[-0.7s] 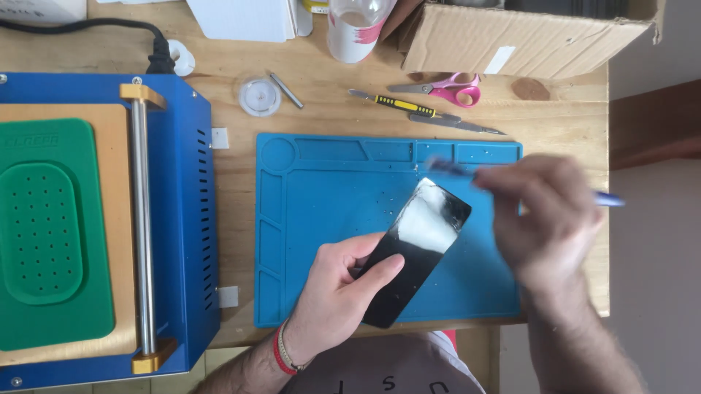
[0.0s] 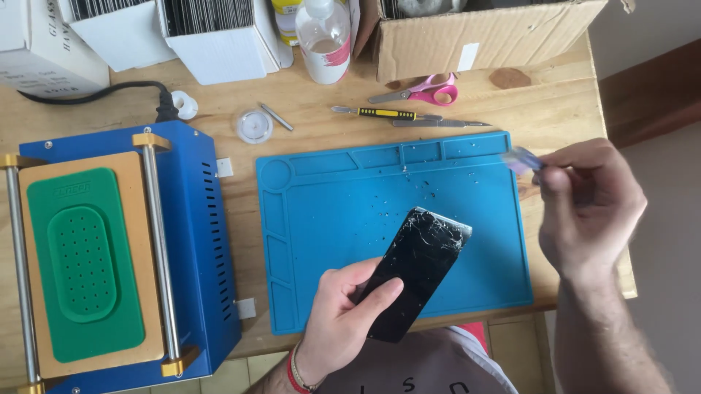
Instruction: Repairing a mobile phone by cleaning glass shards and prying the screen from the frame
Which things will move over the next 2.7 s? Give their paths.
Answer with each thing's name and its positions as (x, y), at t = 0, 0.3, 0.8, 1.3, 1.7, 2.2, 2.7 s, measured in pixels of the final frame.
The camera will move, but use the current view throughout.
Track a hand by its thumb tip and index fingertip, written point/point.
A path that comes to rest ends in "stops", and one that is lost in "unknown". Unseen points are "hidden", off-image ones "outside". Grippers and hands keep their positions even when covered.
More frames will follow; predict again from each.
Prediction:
black phone with cracked screen: (413, 274) (414, 273) (332, 257) (306, 266) (349, 256) (432, 121) (440, 79)
purple and blue toothbrush: (553, 175) (487, 275) (622, 240) (481, 114) (435, 95) (442, 110) (447, 123)
left hand: (402, 280)/(417, 269) (405, 279)/(418, 281) (328, 267)/(321, 240) (302, 273)/(305, 253) (337, 266)/(327, 234) (381, 142)/(348, 102) (379, 99)/(377, 74)
right hand: (551, 165)/(548, 165) (431, 285)/(442, 221) (569, 214)/(601, 208) (501, 109)/(486, 122) (443, 96)/(437, 99) (474, 112)/(474, 97) (473, 74)/(478, 59)

